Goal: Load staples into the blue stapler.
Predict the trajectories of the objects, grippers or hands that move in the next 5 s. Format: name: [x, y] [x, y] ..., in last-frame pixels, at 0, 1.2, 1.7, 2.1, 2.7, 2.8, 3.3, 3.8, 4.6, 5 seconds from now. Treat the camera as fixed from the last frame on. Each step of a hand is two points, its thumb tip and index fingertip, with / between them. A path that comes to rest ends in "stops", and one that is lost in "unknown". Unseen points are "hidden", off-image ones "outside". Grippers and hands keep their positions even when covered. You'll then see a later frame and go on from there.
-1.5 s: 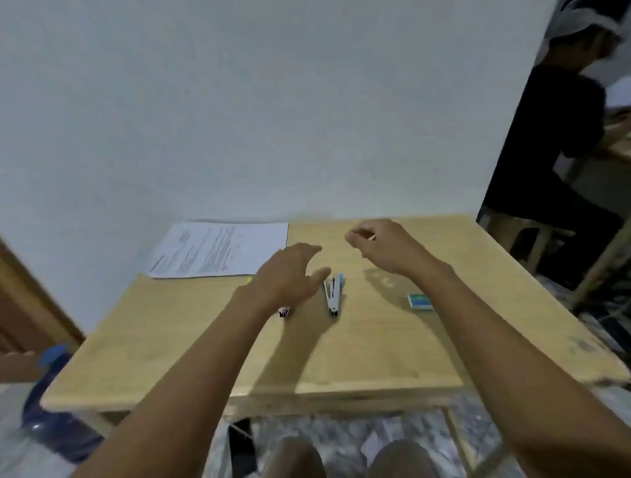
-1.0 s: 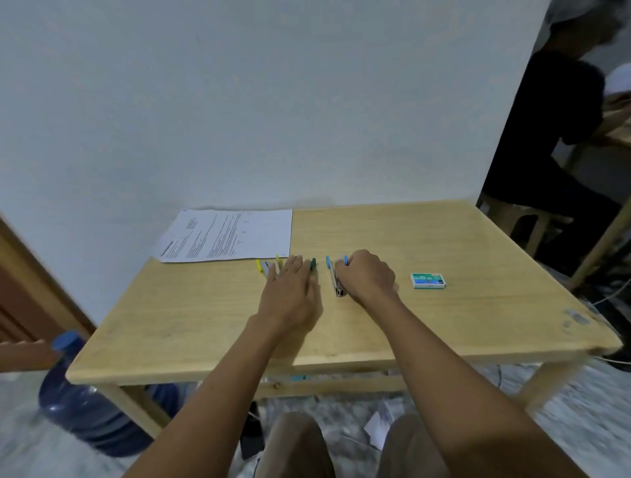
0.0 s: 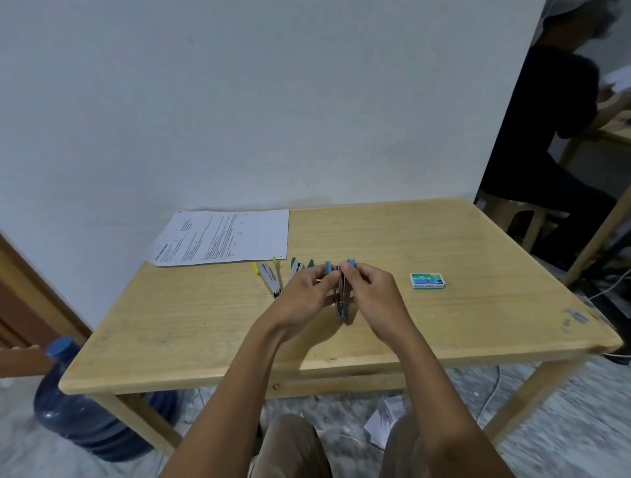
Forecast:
blue stapler: [341, 291] [312, 274] [310, 296] [308, 297] [311, 310] [312, 311] [309, 311] [302, 305] [300, 314] [304, 318]
left hand: [338, 270]/[351, 274] [296, 253]/[314, 257] [305, 250]/[324, 272] [306, 250]/[336, 263] [310, 262]/[335, 283] [312, 263]/[334, 285] [307, 265]/[323, 288] [304, 257]/[319, 278] [304, 265]/[322, 284] [307, 272]/[327, 288]
right hand: [344, 261]/[332, 271] [320, 293]/[335, 284] [312, 258]/[309, 238] [314, 259]/[311, 240] [318, 277]/[313, 270] [320, 277]/[316, 273] [323, 290]/[321, 290] [318, 278]/[309, 261] [311, 281]/[299, 275] [325, 274]/[313, 290]

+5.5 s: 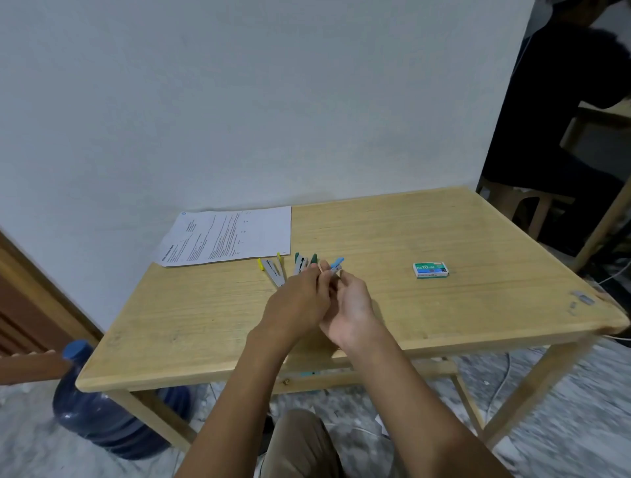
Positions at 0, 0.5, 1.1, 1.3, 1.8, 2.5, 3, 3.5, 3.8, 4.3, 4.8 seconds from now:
blue stapler: [331, 273] [324, 276] [304, 312] [290, 322] [305, 308] [305, 308] [305, 308] [305, 308] [305, 308] [324, 299] [331, 278]
green and blue staple box: [430, 269] [430, 269] [430, 269] [431, 269] [434, 274] [442, 278] [430, 274] [422, 277] [420, 278] [430, 277] [430, 277]
strip of staples: hidden hidden hidden hidden hidden hidden hidden hidden [418, 277] [414, 274] [370, 268]
left hand: [327, 267]/[329, 285] [322, 270]/[320, 286] [328, 279]/[321, 287] [347, 273]/[339, 274] [420, 277]/[410, 274] [418, 280]/[412, 274] [418, 281]/[412, 278] [416, 281]/[411, 278] [417, 280]/[411, 276] [343, 271]/[324, 260] [336, 277]/[334, 285]
right hand: [340, 272]/[314, 263] [370, 262]/[357, 258] [435, 255]/[443, 249] [436, 260]/[446, 257] [435, 263]/[440, 257] [443, 279]/[435, 268] [408, 278]/[412, 280] [411, 281]/[410, 282] [419, 275]/[418, 278] [415, 271]/[417, 267] [370, 267]/[367, 265]

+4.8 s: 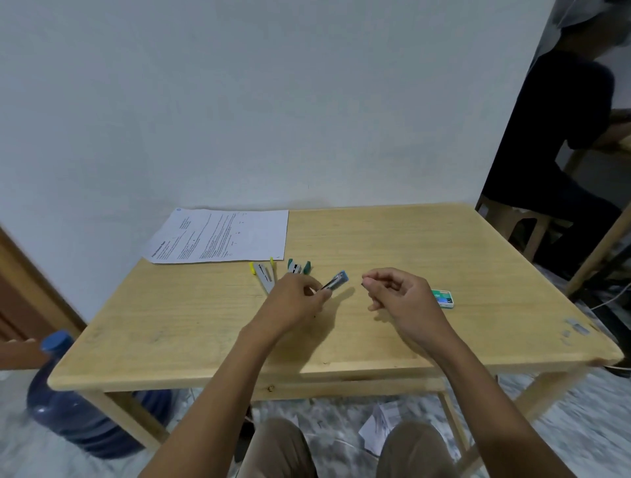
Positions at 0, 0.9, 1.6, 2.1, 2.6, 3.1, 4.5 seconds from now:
blue stapler: [323, 289] [319, 317] [317, 318] stops
strip of staples: [364, 282] [335, 281] [331, 285] [329, 290] hidden hidden hidden
left hand: [328, 288]/[326, 296] [330, 302]/[349, 293] [331, 301]/[349, 294] [331, 301]/[349, 294] [327, 305]/[348, 294] [326, 304]/[347, 295] [324, 298]/[346, 294]
right hand: [364, 281]/[361, 278] [338, 280]/[332, 278] [333, 281]/[329, 281] [328, 284]/[324, 281] [337, 292]/[330, 288] [340, 284]/[338, 278] [330, 284]/[330, 287]

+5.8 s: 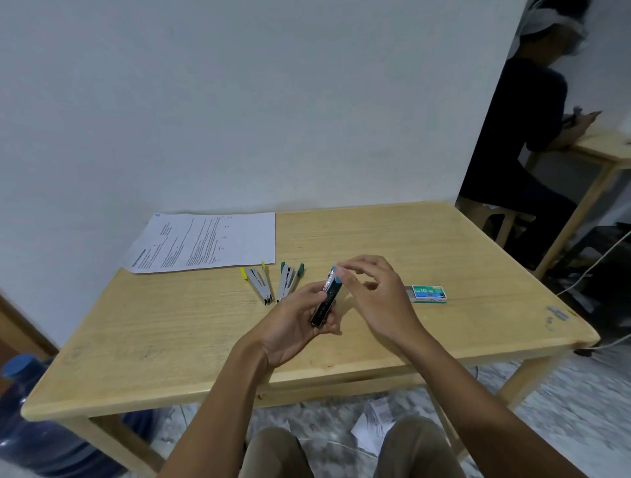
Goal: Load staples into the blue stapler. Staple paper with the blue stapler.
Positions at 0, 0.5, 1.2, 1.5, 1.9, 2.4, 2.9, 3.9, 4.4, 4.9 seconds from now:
blue stapler: [327, 298] [325, 296] [295, 253] [285, 237] [301, 246] [319, 247] [365, 249] [371, 283] [372, 293] [353, 326]
printed paper sheet: [206, 241] [206, 241] [206, 241] [203, 239] [207, 228] [244, 231] [229, 200] [301, 216] [305, 226] [293, 238]
left hand: [332, 297]/[345, 288] [336, 301]/[341, 289] [160, 261]/[127, 278] [146, 262]/[127, 277] [174, 222]/[174, 216] [230, 247]/[207, 251] [205, 205]/[205, 206] [263, 210]/[273, 217] [325, 264]/[323, 256] [322, 271]/[322, 273]
right hand: [337, 269]/[335, 263] [328, 258]/[318, 282] [284, 216]/[293, 245] [271, 198]/[290, 230] [297, 212]/[294, 237] [319, 213]/[312, 235] [359, 215]/[353, 235] [332, 262]/[328, 266] [339, 265]/[338, 280] [341, 282]/[329, 291]

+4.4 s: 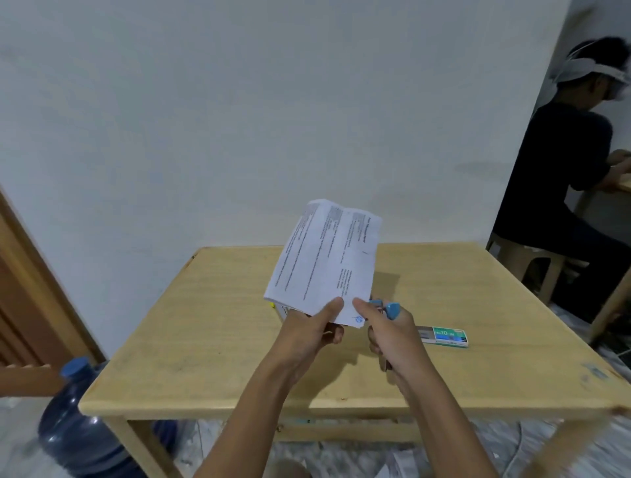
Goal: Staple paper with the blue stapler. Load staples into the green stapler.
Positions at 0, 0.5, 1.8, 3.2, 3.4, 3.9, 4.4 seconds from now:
blue stapler: [386, 330] [365, 360] [394, 316] [340, 277] [339, 276] [332, 258] [332, 252]
printed paper sheet: [326, 262] [315, 273] [337, 288] [227, 272] stops
left hand: [343, 298]/[343, 290] [340, 304]/[341, 307] [338, 313]/[339, 306] [247, 292]/[235, 297] [247, 292]/[232, 291] [243, 293]/[238, 290] [244, 293]/[239, 291]
right hand: [357, 300]/[356, 315] [356, 317]/[347, 325] [364, 289]/[363, 291] [336, 275]/[349, 276] [334, 287]/[344, 273] [331, 265]/[334, 264] [318, 283]/[333, 285]

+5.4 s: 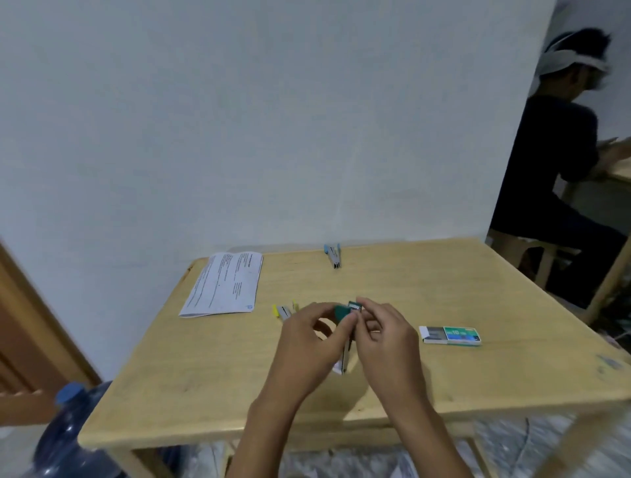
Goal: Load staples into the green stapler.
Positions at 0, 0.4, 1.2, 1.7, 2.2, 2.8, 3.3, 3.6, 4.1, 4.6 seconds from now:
green stapler: [346, 333] [374, 330] [403, 335] [361, 366] [357, 365] [345, 364] [341, 360] [348, 358] [343, 358] [336, 356]
left hand: [354, 314]/[356, 310] [369, 305]/[380, 307] [363, 315]/[370, 313] [368, 327]/[382, 369] [359, 324]/[385, 330] [345, 323]/[359, 341] [340, 318]/[358, 328] [350, 315]/[372, 314] [344, 316]/[362, 320] [334, 320]/[353, 321]
right hand: [357, 312]/[353, 299] [384, 304]/[368, 311] [439, 298]/[424, 304] [385, 304]/[367, 303] [362, 313]/[355, 298] [358, 330]/[358, 330] [353, 333]/[344, 318] [344, 312]/[340, 286] [342, 311]/[335, 293] [348, 299]/[330, 304]

